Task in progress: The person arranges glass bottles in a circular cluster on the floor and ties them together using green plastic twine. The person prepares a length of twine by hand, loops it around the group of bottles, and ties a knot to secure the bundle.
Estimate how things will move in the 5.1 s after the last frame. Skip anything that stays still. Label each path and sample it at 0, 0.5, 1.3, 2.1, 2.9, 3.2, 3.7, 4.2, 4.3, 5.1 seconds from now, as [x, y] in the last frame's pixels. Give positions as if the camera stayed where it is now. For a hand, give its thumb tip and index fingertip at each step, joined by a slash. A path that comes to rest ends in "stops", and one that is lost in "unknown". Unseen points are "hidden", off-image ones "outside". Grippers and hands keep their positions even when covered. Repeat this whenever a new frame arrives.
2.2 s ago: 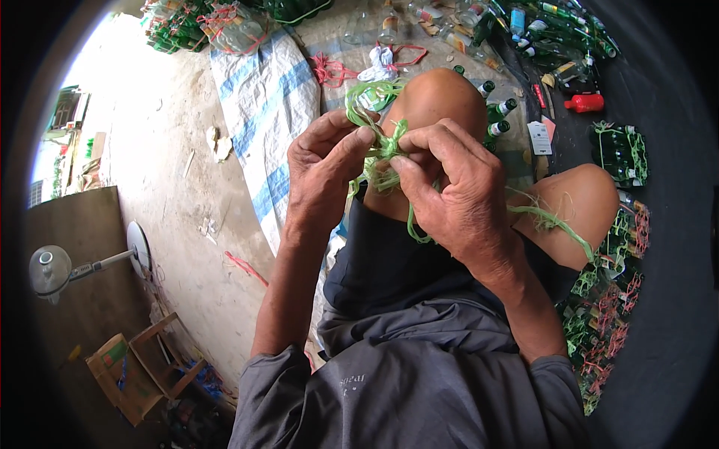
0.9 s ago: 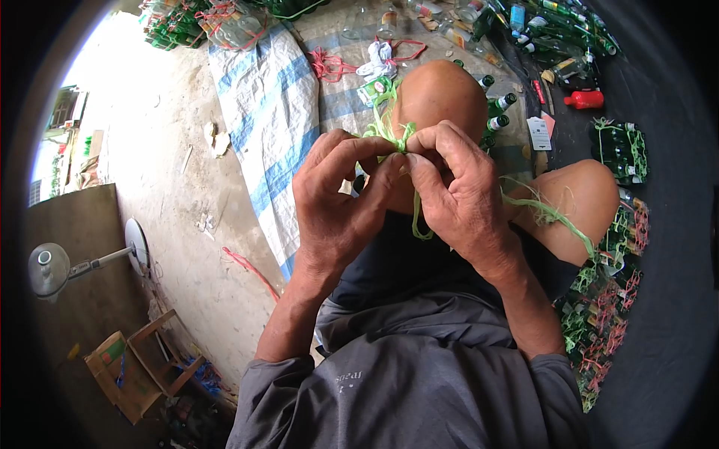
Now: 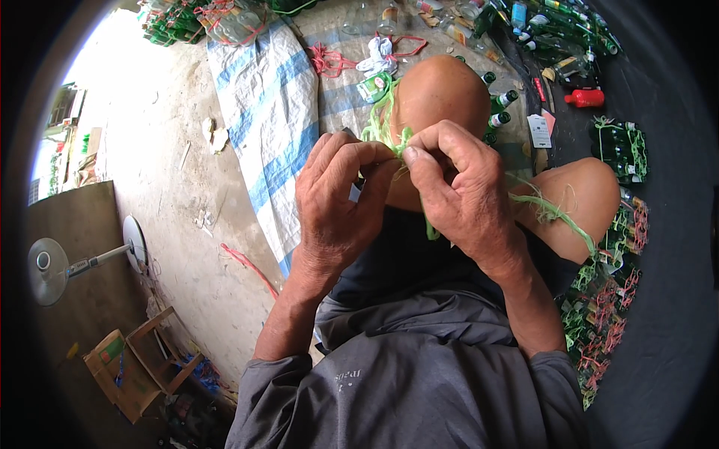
green plastic twine: [398, 147] [398, 155] [389, 159] [385, 156] [385, 165] [379, 160] [382, 160] [381, 163] [379, 164] [390, 159]
left hand: [388, 165]/[382, 157] [387, 169]/[379, 159] [370, 174]/[369, 175] [363, 162]/[365, 163] [347, 174]/[355, 165] [346, 171]/[352, 161] [350, 173]/[356, 160] [349, 172]/[360, 164] [345, 171]/[358, 162] [339, 160]/[358, 144]
right hand: [413, 152]/[424, 154] [419, 152]/[428, 156] [421, 156]/[429, 159] [418, 161]/[423, 165] [421, 168]/[428, 171] [408, 180]/[418, 157] [396, 181]/[403, 162] [411, 171]/[412, 152] [405, 174]/[408, 154] [427, 155]/[423, 160]

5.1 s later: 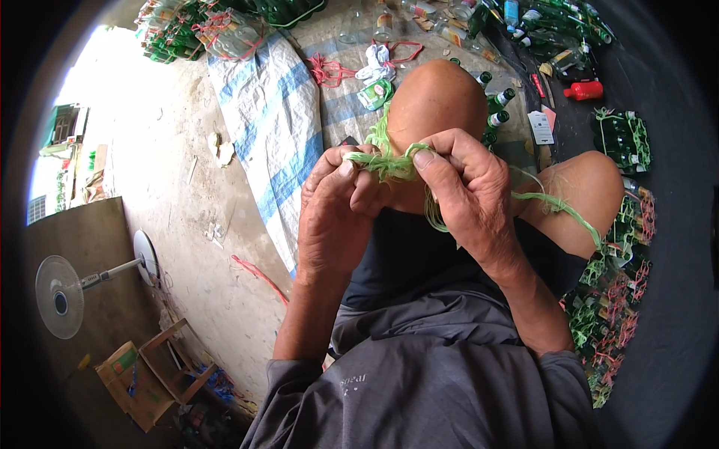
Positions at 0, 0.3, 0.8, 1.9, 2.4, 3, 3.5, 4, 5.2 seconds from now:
green plastic twine: [388, 164] [391, 161] [383, 155] [395, 156] [397, 154] [424, 150] [431, 152] [434, 169] [453, 171]
left hand: [339, 167]/[357, 151] [348, 161]/[359, 149] [337, 152]/[348, 146] [361, 152]/[366, 136] [387, 160]/[390, 150] [431, 169]/[432, 138] [412, 161]/[414, 147] [399, 150]/[396, 136] [375, 128]/[376, 114]
right hand: [423, 157]/[420, 163] [434, 149]/[430, 162] [433, 151]/[427, 155] [429, 178]/[437, 150] [417, 175]/[422, 164] [437, 171]/[435, 166] [449, 178]/[447, 178] [452, 196]/[464, 190] [516, 200]/[488, 175]

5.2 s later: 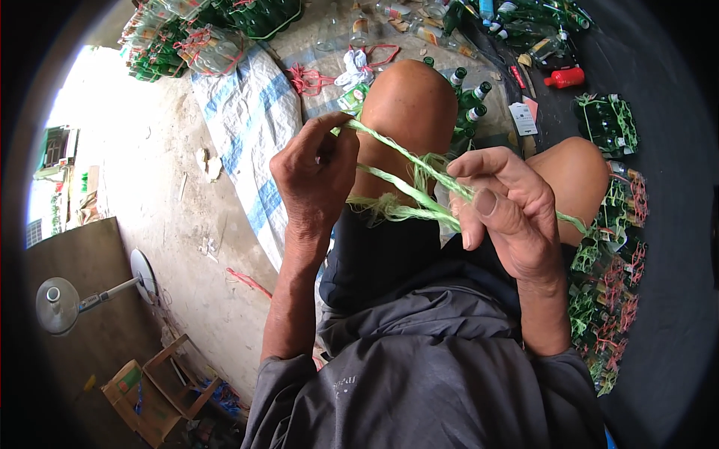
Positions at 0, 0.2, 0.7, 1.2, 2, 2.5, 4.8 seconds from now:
green plastic twine: [421, 168] [426, 169] [398, 180] [362, 212] [413, 134] [387, 86] [479, 116]
left hand: [346, 133]/[345, 120] [332, 127]/[333, 115] [320, 121]/[319, 111] [287, 125]/[304, 121] [222, 139]/[233, 132] [149, 160]/[157, 149] [155, 229]/[153, 217]
right hand: [482, 191]/[454, 169] [504, 190]/[469, 161] [485, 243]/[443, 223] [392, 305]/[364, 292] [616, 151]/[600, 148] [700, 210]/[695, 201] unknown

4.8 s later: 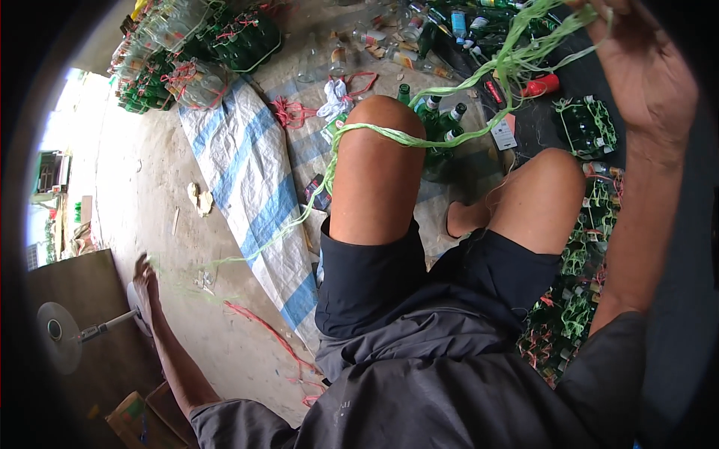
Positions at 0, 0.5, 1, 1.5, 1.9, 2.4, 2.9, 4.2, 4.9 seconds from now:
green plastic twine: [449, 140] [458, 82] [394, 38] [405, 41] [404, 45] [399, 38] [348, 82] [364, 45] [285, 55]
left hand: [149, 268]/[145, 255] [177, 185]/[179, 175] [384, 20]/[398, 10] [385, 24]/[401, 29] [381, 28]/[394, 33] [358, 22]/[374, 25] [254, 48]/[264, 42] [229, 145]/[228, 140] [128, 155]/[135, 140]

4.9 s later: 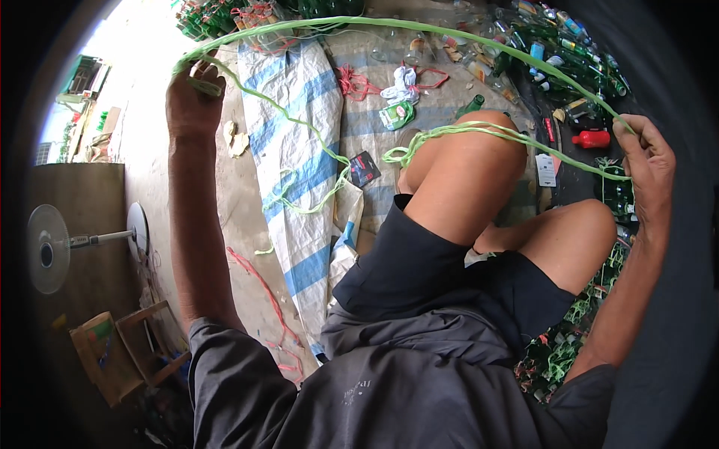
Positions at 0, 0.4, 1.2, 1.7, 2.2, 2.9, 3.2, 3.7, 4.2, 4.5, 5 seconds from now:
green plastic twine: [416, 27] [445, 38] [469, 113] [499, 155] [580, 169] [564, 185] [558, 196] [560, 210] [550, 224] [542, 221] [535, 228]
left hand: [194, 64]/[206, 52] [167, 123]/[170, 122] [143, 245]/[143, 241] [200, 271]/[197, 267] [309, 156]/[318, 147] [556, 221]/[554, 208] [564, 264]/[565, 256] [546, 224]/[548, 200] [547, 228]/[542, 223] [538, 220]/[533, 219] [538, 210]/[533, 213]
right hand: [619, 130]/[615, 123] [660, 128]/[650, 113] [657, 139]/[644, 127] [635, 142]/[620, 144] [610, 136]/[589, 143] [575, 150]/[557, 152] [573, 154]/[555, 157] [580, 162]/[552, 169] [577, 178]/[551, 172] [558, 223]/[549, 220] [554, 229]/[544, 226]

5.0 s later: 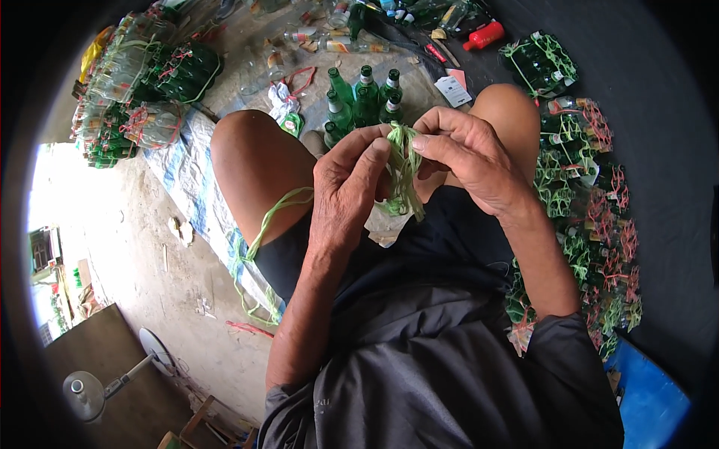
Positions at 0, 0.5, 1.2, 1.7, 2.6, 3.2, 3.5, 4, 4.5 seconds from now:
green plastic twine: [401, 155] [398, 162] [398, 150] [392, 142] [408, 158] [412, 159] [428, 140] [458, 145] [450, 172]
left hand: [385, 137]/[396, 141] [386, 126]/[398, 133] [339, 133]/[357, 134] [308, 144]/[319, 141] [235, 153]/[250, 144] [176, 186]/[180, 179] [171, 194]/[172, 188] [177, 197]/[175, 189] [144, 208]/[144, 219]
right hand: [421, 141]/[413, 146] [409, 166]/[406, 170] [431, 151]/[422, 155] [452, 142]/[446, 145] [508, 134]/[504, 140] [559, 132]/[550, 136] [588, 141]/[580, 141] [581, 151]/[578, 153] [591, 161]/[590, 165]

